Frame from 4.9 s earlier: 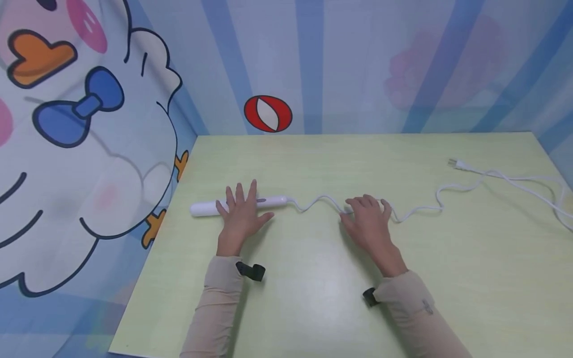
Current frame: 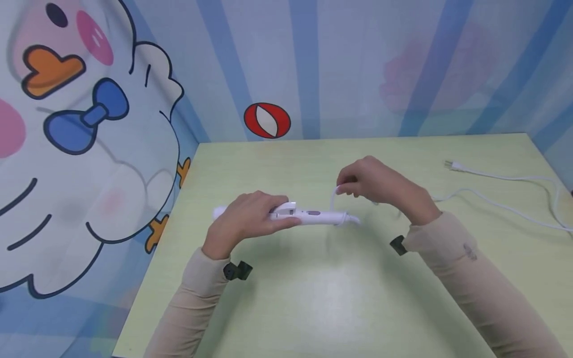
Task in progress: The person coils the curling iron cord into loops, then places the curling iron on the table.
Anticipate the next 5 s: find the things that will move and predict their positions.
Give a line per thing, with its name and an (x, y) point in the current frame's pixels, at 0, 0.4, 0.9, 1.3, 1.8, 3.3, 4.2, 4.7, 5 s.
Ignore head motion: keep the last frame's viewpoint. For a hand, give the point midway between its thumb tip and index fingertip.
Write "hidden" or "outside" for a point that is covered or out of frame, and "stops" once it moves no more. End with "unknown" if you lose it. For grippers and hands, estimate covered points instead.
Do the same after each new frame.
white curling iron with cord: (285, 214) (278, 202) (270, 189) (277, 197) (282, 206) (281, 189) (289, 206) (292, 214) (294, 212)
left hand: (290, 216) (284, 203) (277, 192) (282, 198) (286, 209) (286, 194) (294, 209) (295, 220) (298, 218)
right hand: (333, 192) (325, 192) (317, 197) (320, 200) (327, 195) (326, 194) (332, 198) (332, 195) (333, 193)

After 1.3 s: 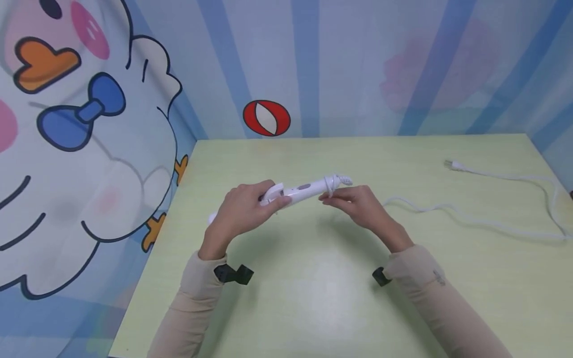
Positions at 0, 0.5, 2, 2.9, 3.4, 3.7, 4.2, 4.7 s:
white curling iron with cord: (278, 196) (282, 206) (282, 188) (289, 205) (292, 214) (295, 211) (294, 218) (292, 201)
left hand: (283, 197) (287, 208) (287, 193) (295, 209) (296, 220) (298, 218) (299, 226) (298, 206)
right hand: (320, 199) (327, 195) (327, 193) (333, 197) (333, 195) (334, 192) (329, 190) (330, 188)

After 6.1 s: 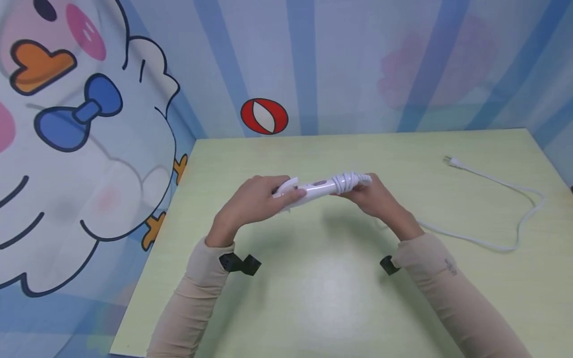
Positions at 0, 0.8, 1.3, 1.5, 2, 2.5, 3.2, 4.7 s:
white curling iron with cord: (288, 193) (295, 209) (296, 203) (295, 197) (287, 180) (289, 184) (290, 199) (290, 179)
left hand: (297, 195) (299, 216) (301, 210) (300, 203) (292, 184) (295, 187) (298, 206) (294, 183)

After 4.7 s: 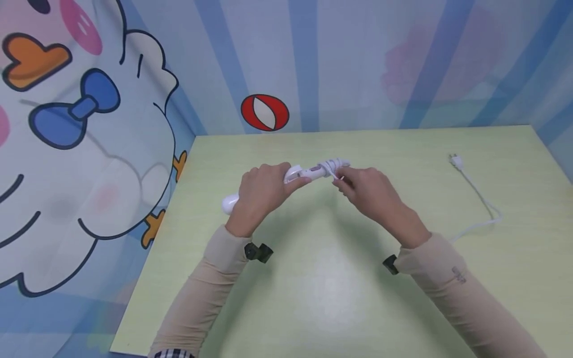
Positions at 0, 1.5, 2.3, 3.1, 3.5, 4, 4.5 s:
white curling iron with cord: (291, 177) (303, 200) (307, 205) (297, 179) (300, 180) (303, 186) (304, 199)
left hand: (296, 181) (309, 206) (310, 211) (302, 183) (305, 183) (311, 190) (307, 206)

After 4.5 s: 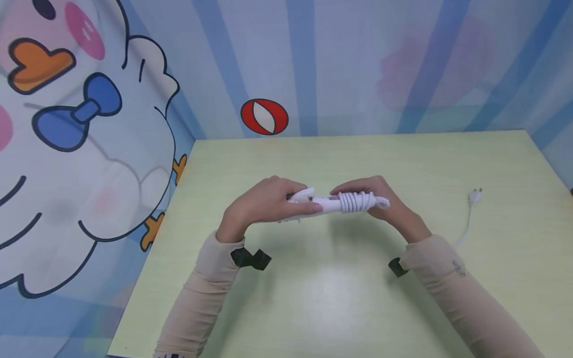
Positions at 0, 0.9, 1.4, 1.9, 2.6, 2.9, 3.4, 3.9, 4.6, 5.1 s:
white curling iron with cord: (303, 202) (306, 219) (304, 206) (293, 182) (301, 188) (303, 195) (303, 211) (307, 219) (310, 219) (301, 194)
left hand: (306, 208) (309, 226) (307, 209) (297, 187) (308, 191) (309, 199) (306, 216) (309, 225) (313, 224) (306, 201)

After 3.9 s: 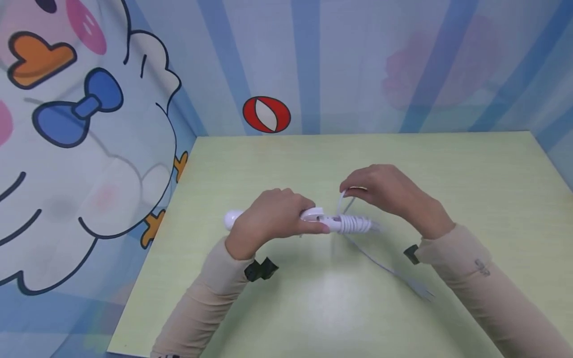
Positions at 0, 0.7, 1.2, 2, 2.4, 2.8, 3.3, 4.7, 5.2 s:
white curling iron with cord: (309, 219) (312, 219) (303, 194) (302, 186) (308, 193) (309, 201) (313, 222) (304, 194) (300, 185)
left hand: (311, 225) (315, 224) (308, 200) (308, 189) (313, 196) (315, 205) (317, 225) (304, 198) (303, 187)
right hand: (339, 193) (336, 191) (335, 188) (327, 201) (332, 198) (338, 198) (340, 197) (332, 197) (329, 202)

